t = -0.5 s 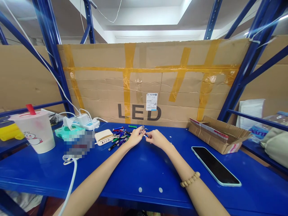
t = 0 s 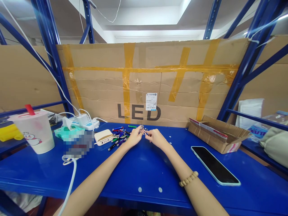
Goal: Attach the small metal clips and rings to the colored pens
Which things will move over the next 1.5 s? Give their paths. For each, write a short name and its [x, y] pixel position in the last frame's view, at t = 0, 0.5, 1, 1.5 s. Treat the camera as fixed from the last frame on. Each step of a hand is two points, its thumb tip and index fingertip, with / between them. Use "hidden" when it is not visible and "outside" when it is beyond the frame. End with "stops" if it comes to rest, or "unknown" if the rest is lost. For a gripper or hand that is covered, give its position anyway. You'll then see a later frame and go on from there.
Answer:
dark purple pen: [148, 134] [151, 129] [147, 133] [157, 142]
left hand: [145, 130]/[142, 132] [143, 134]/[137, 137] [140, 135]/[137, 138] [141, 134]/[134, 138]
right hand: [147, 135]/[148, 140] [149, 129]/[148, 130] [144, 133]/[143, 133] [151, 128]/[152, 125]

